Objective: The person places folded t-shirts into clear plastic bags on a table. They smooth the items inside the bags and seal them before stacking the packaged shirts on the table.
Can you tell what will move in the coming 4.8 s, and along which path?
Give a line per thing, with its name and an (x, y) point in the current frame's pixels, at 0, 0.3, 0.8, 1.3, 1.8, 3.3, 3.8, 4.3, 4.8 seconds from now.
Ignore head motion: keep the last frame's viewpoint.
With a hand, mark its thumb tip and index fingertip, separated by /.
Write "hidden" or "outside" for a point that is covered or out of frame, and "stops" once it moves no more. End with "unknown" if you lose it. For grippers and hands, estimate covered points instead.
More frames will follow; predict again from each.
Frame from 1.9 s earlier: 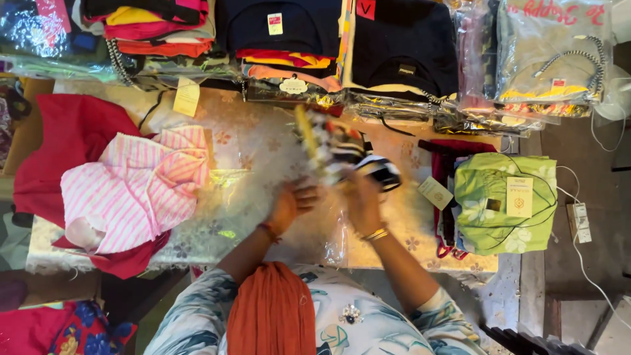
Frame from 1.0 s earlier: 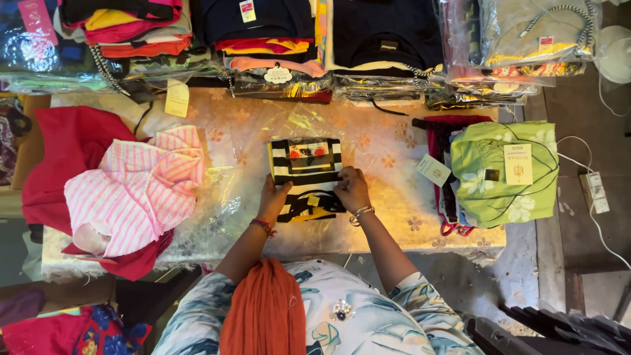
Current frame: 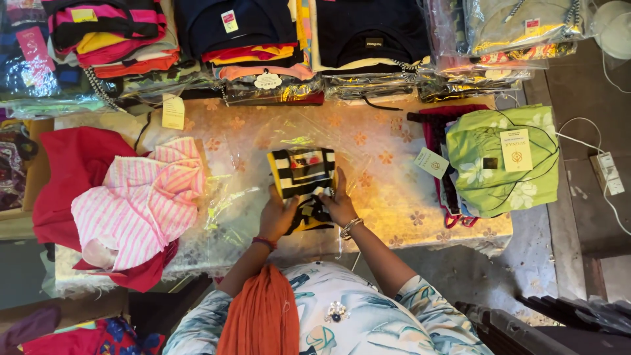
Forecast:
black and white striped t-shirt with yellow layer: (304, 185) (307, 181) (335, 182) (362, 182) (379, 189) (349, 194) (345, 197) (308, 185) (284, 190)
clear plastic bag: (272, 183) (272, 183) (272, 183) (274, 169) (291, 173) (319, 138) (227, 180) (220, 199) (222, 216)
left hand: (296, 197)/(282, 188) (306, 206)/(285, 177) (272, 233)/(275, 208) (295, 201)/(293, 201) (317, 189)/(310, 190) (326, 185)/(324, 169) (201, 204)/(206, 203) (222, 225)/(223, 213) (217, 241)/(179, 234)
right hand: (320, 194)/(339, 166) (321, 200)/(314, 191) (332, 196)/(339, 190) (358, 197)/(362, 190) (374, 209)/(380, 197) (346, 205)/(349, 205) (344, 209)/(348, 209) (309, 215)/(316, 201) (294, 208)/(298, 194)

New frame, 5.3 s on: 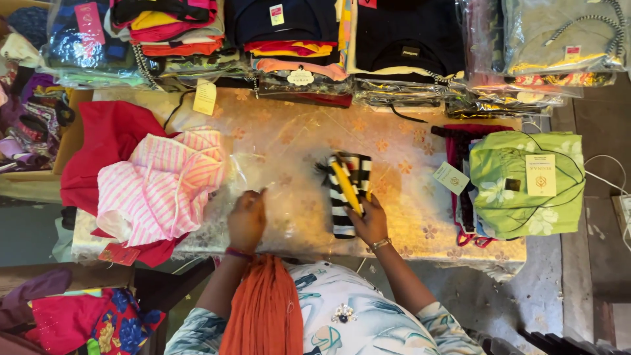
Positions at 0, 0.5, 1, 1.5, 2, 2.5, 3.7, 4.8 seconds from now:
black and white striped t-shirt with yellow layer: (348, 192) (362, 201) (348, 215) (362, 202) (333, 175) (347, 154) (340, 172) (336, 160)
clear plastic bag: (271, 192) (299, 179) (301, 177) (313, 181) (328, 173) (340, 175) (338, 183) (335, 175)
left hand: (261, 204)/(265, 190) (323, 188)/(328, 167) (313, 188)/(321, 178) (343, 196)/(349, 181) (379, 230)/(386, 216) (370, 248)/(385, 229) (303, 207)/(296, 194) (304, 222)/(314, 202)
right hand: (346, 208)/(354, 201) (366, 228)/(373, 218) (366, 245)/(363, 228) (360, 228)/(365, 213) (342, 213)/(348, 192) (351, 184)/(355, 169) (349, 215)/(355, 183) (385, 208)/(370, 191)

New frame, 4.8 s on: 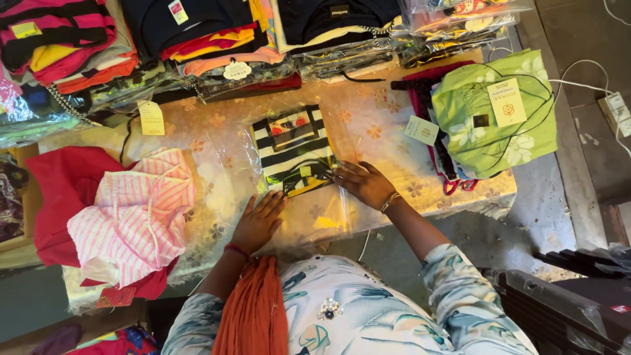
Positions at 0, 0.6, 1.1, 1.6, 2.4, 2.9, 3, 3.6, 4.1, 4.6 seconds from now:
black and white striped t-shirt with yellow layer: (294, 151) (298, 154) (298, 154) (298, 154) (299, 153) (294, 155) (293, 155) (302, 162) (300, 174) (300, 172)
left hand: (281, 221)/(285, 198) (269, 197)/(275, 189) (278, 211)/(275, 205) (277, 213)/(273, 209) (269, 192)/(270, 195) (260, 186)/(249, 177) (255, 187)/(239, 171) (253, 153)/(252, 156) (266, 165)/(252, 154) (310, 175)/(298, 147)
right hand: (355, 186)/(335, 173) (351, 188)/(344, 177) (349, 194)/(356, 182) (359, 192)/(359, 188) (350, 168)/(353, 163) (349, 187)/(339, 169) (347, 183)/(335, 169) (353, 119)/(348, 128) (330, 163)/(337, 155) (328, 163)/(341, 164)

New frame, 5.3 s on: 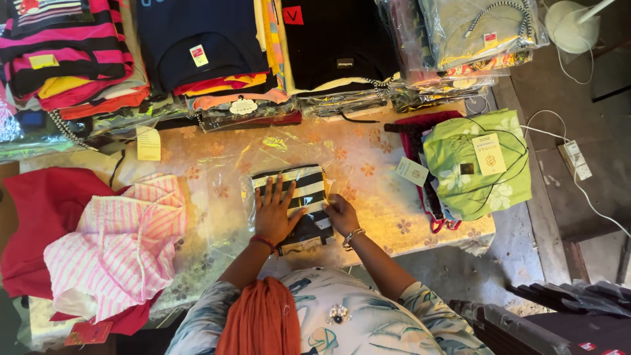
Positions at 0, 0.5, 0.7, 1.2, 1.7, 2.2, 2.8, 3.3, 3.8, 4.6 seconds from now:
black and white striped t-shirt with yellow layer: (293, 206) (375, 145) (463, 53) (495, 17) (496, 12) (501, 22) (494, 6) stops
clear plastic bag: (293, 206) (375, 145) (466, 53) (499, 19) (501, 14) (502, 24) (495, 10) stops
black t-shirt with red sticker and cream layer: (338, 45) (338, 45) (338, 45) (338, 45) (338, 45) (338, 45) (338, 45) (338, 45) (338, 45) (348, 30)
clear plastic bag: (248, 192) (248, 192) (248, 192) (257, 186) (249, 189) (257, 192) (257, 197) (261, 198) (280, 194) (269, 189)
left hand: (304, 208)/(293, 181) (275, 216)/(264, 193) (274, 218)/(264, 195) (276, 223)/(268, 199) (273, 232)/(273, 212) (274, 232)/(272, 209) (285, 226)/(279, 201) (299, 227)/(311, 207) (289, 246)/(283, 206) (293, 246)/(286, 209)
right hand: (323, 206)/(327, 200) (421, 146)/(421, 140) (523, 56)/(527, 45) (545, 5)/outside outside (444, 16)/outside (440, 15)/outside (316, 230)/(315, 208) (337, 191)/(339, 175) (318, 64)/(322, 49)

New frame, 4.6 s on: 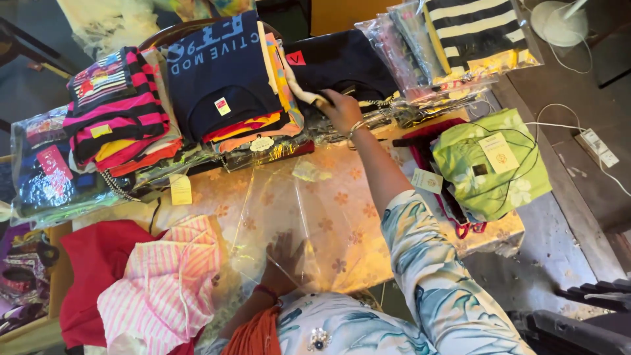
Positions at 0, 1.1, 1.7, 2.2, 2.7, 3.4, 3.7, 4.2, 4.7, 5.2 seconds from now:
black t-shirt with red sticker and cream layer: (340, 74) (332, 76) (357, 147) (275, 237) (287, 241) (301, 226) (328, 222) (348, 222) stops
clear plastic bag: (284, 225) (275, 230) (300, 227) (271, 224) (271, 224) (271, 224) (272, 228) (276, 224) (266, 222) (278, 222)
left hand: (312, 280)/(302, 243) (314, 255)/(306, 222) (312, 241)/(318, 227) (275, 223)/(303, 220) (236, 244)/(269, 240) (332, 292)/(326, 260) (290, 273)/(268, 242) (306, 272)/(285, 242) (292, 265)/(290, 260) (285, 260)/(280, 258)
right hand: (317, 106)/(319, 93) (351, 66)/(358, 74) (401, 119)/(399, 109) (287, 298)/(274, 273) (341, 212)/(319, 218) (303, 248)/(310, 242) (333, 239)/(343, 237) (353, 236)/(362, 236) (357, 234)/(363, 232) (357, 236)/(366, 232)

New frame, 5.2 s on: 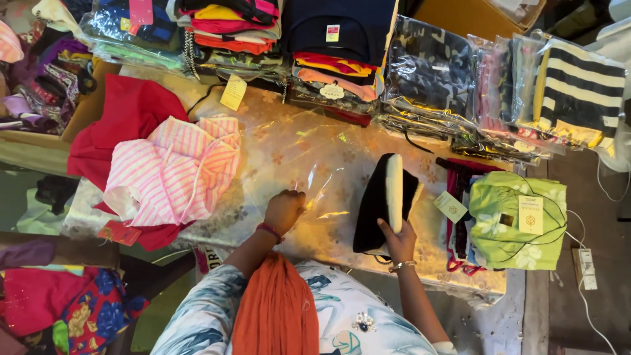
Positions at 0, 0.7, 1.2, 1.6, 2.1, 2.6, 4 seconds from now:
black t-shirt with red sticker and cream layer: (386, 204) (343, 243) (358, 241) (353, 225) (349, 190) (362, 189) (315, 201)
clear plastic bag: (306, 173) (312, 166) (320, 168) (335, 176) (338, 168) (350, 168) (306, 188)
left hand: (304, 208)/(300, 205) (309, 201)/(311, 198) (330, 210)/(337, 200) (352, 224)/(364, 210) (356, 224)/(374, 206) (314, 233)/(332, 201) (274, 199)/(287, 204)
right hand: (381, 221)/(388, 222) (361, 269)/(363, 257) (364, 263)/(368, 250) (352, 246)/(360, 239) (348, 229)/(353, 217) (351, 219)/(360, 208) (323, 253)/(308, 232)

